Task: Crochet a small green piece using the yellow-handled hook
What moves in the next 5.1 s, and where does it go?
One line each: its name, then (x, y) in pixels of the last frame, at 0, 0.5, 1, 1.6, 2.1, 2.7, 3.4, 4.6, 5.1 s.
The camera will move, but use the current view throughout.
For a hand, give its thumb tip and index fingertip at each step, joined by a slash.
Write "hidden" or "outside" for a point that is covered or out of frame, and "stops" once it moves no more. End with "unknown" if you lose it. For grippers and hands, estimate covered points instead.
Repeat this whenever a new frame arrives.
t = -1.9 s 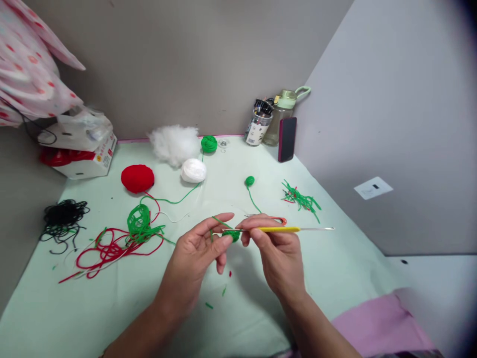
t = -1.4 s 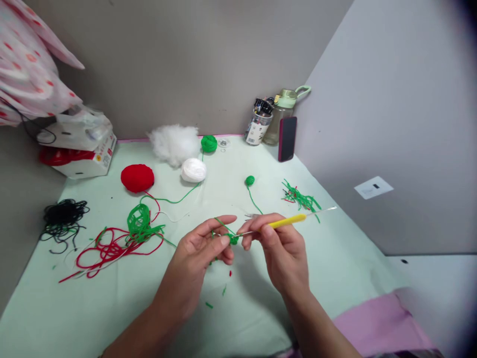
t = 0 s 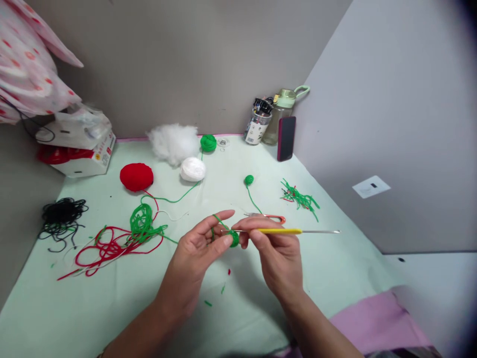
yellow-handled crochet hook: (279, 231) (273, 232) (281, 219) (258, 293) (276, 258) (276, 232) (287, 230) (283, 266) (277, 256)
loose tangle of green yarn: (144, 224) (144, 224) (144, 224) (144, 224) (158, 231) stops
left hand: (233, 231)/(231, 212) (234, 231)/(234, 216) (230, 230)/(234, 219) (234, 232)/(227, 207) (235, 232)/(230, 209) (236, 233)/(231, 208) (231, 231)/(225, 210) (234, 229)/(228, 213) (242, 238)/(225, 208)
right hand: (250, 231)/(239, 232) (250, 229)/(241, 231) (262, 221)/(250, 229) (242, 250)/(225, 246) (244, 238)/(232, 233) (248, 230)/(239, 231) (260, 228)/(250, 232) (251, 245)/(239, 239) (246, 243)/(234, 238)

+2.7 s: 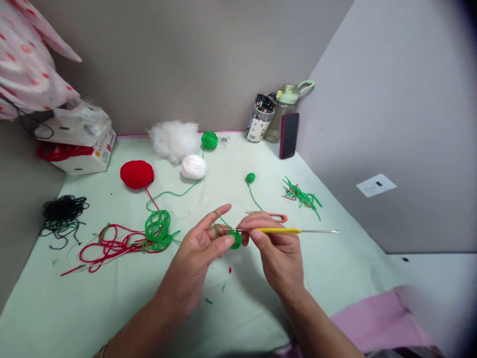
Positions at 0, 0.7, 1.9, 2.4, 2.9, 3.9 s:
yellow-handled crochet hook: (279, 231) (289, 229) (285, 266) (279, 255) (280, 232) (290, 255)
loose tangle of green yarn: (158, 231) (158, 231) (158, 231) (158, 231) (165, 239) (165, 241)
right hand: (250, 229)/(240, 229) (262, 227)/(251, 230) (253, 244)/(240, 237) (247, 242)/(235, 237) (256, 229)/(248, 230) (255, 241)/(242, 238)

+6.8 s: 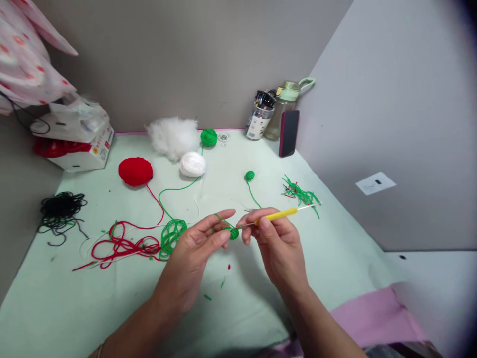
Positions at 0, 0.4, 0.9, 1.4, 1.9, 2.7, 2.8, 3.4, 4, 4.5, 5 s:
yellow-handled crochet hook: (279, 215) (288, 244) (281, 228) (284, 223) (279, 213) (294, 236) (288, 224) (275, 246) (281, 226) (276, 223) (285, 215)
loose tangle of green yarn: (172, 239) (172, 239) (175, 238) (178, 235) (182, 232) (208, 263) (210, 259) (212, 260) (214, 261) stops
right hand: (261, 216)/(248, 221) (255, 237)/(241, 236) (255, 226)/(243, 228) (255, 224)/(245, 226) (262, 214)/(250, 222) (260, 232)/(246, 230) (261, 226)/(249, 228) (242, 235)/(229, 228) (254, 225)/(244, 226) (255, 222)/(246, 224) (267, 217)/(255, 224)

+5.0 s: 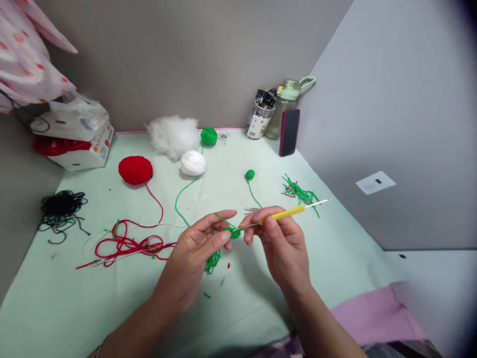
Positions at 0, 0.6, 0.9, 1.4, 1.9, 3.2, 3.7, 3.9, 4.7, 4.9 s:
yellow-handled crochet hook: (285, 214) (293, 232) (288, 229) (269, 261) (277, 221) outside (356, 339) (361, 325) outside (387, 196)
small green crochet piece: (233, 233) (229, 229) (226, 229) (232, 233) (234, 232) hidden (267, 339) (277, 341) outside (364, 221)
loose tangle of green yarn: (213, 262) (218, 257) (212, 255) (216, 258) (217, 259) (243, 303) (239, 321) (231, 321) (139, 204) (148, 219)
left hand: (233, 228)/(234, 214) (230, 223)/(230, 207) (228, 222)/(226, 206) (235, 225)/(233, 207) (236, 228)/(237, 213) (281, 309)/(260, 254) (284, 342)/(277, 286) (274, 356)/(258, 312) (74, 184)/(79, 194) (127, 187)/(120, 188)
right hand: (267, 216)/(254, 223) (259, 227)/(248, 226) (261, 223)/(250, 226) (242, 235)/(230, 231) (253, 221)/(243, 222) (280, 310)/(270, 328) (304, 331)/(284, 334) (336, 326)/(304, 315) outside (392, 199)/(369, 196)

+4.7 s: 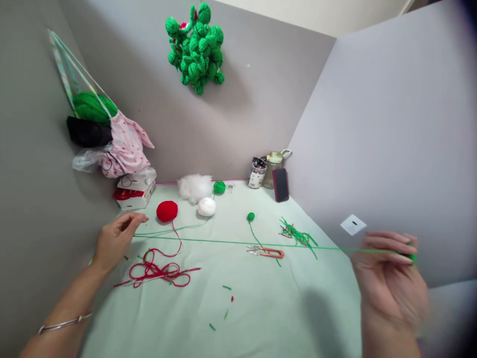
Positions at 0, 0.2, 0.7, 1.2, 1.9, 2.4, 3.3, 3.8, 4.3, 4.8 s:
yellow-handled crochet hook: (408, 244) (313, 225) (260, 224) (271, 244) (258, 229) (255, 220) (252, 259) (243, 263) (257, 230) (265, 235)
small green crochet piece: (409, 258) (306, 240) (237, 238) (239, 246) (231, 235) (227, 236) (227, 233) (224, 233) (230, 236) (228, 237)
loose tangle of green yarn: (168, 236) (175, 246) (150, 244) stops
left hand: (148, 215)/(145, 222) (176, 218)/(170, 219) (152, 188)/(181, 197) (237, 240)/(235, 228) (231, 227)/(231, 222) (225, 225)/(226, 220) (227, 227)/(231, 221) (228, 228)/(229, 221) (229, 230)/(231, 224) (229, 233)/(230, 224)
right hand: (387, 230)/(386, 232) (311, 225)/(309, 226) (249, 222)/(244, 229) (250, 240)/(244, 240) (242, 229)/(237, 228) (246, 218)/(238, 227) (238, 241)/(226, 235) (236, 242)/(224, 237) (241, 229)/(234, 228) (246, 235)/(235, 233)

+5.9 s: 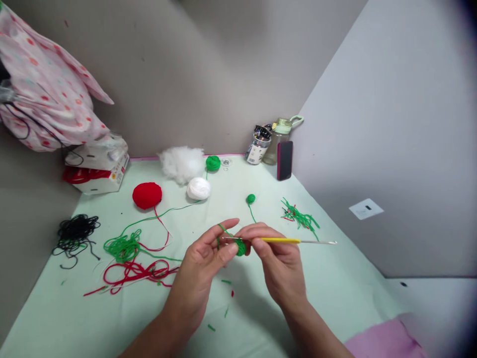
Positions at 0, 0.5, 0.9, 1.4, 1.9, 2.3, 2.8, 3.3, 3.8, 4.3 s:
yellow-handled crochet hook: (279, 241) (294, 254) (301, 247) (296, 251) (284, 238) (278, 240) (295, 243) (290, 241) (292, 235) (284, 229)
small green crochet piece: (240, 247) (235, 245) (235, 245) (231, 242) (238, 250) (243, 251) (235, 246) (236, 247) (233, 243) (237, 248)
loose tangle of green yarn: (122, 246) (122, 246) (122, 246) (122, 246) (122, 246) (137, 248) (139, 247) (139, 247) (146, 247) (147, 247)
left hand: (239, 240)/(237, 221) (236, 240)/(233, 221) (236, 239)/(236, 220) (233, 235)/(236, 222) (235, 240)/(238, 219) (246, 248)/(244, 227) (237, 243)/(235, 223) (236, 241)/(234, 218) (233, 236)/(233, 221) (237, 243)/(237, 224)
right hand: (256, 237)/(245, 239) (263, 245)/(247, 244) (268, 241)/(254, 241) (262, 241)/(251, 239) (262, 234)/(252, 237) (258, 238)/(247, 241) (269, 239)/(254, 243) (264, 239)/(250, 243) (268, 234)/(255, 237) (269, 229)/(255, 237)

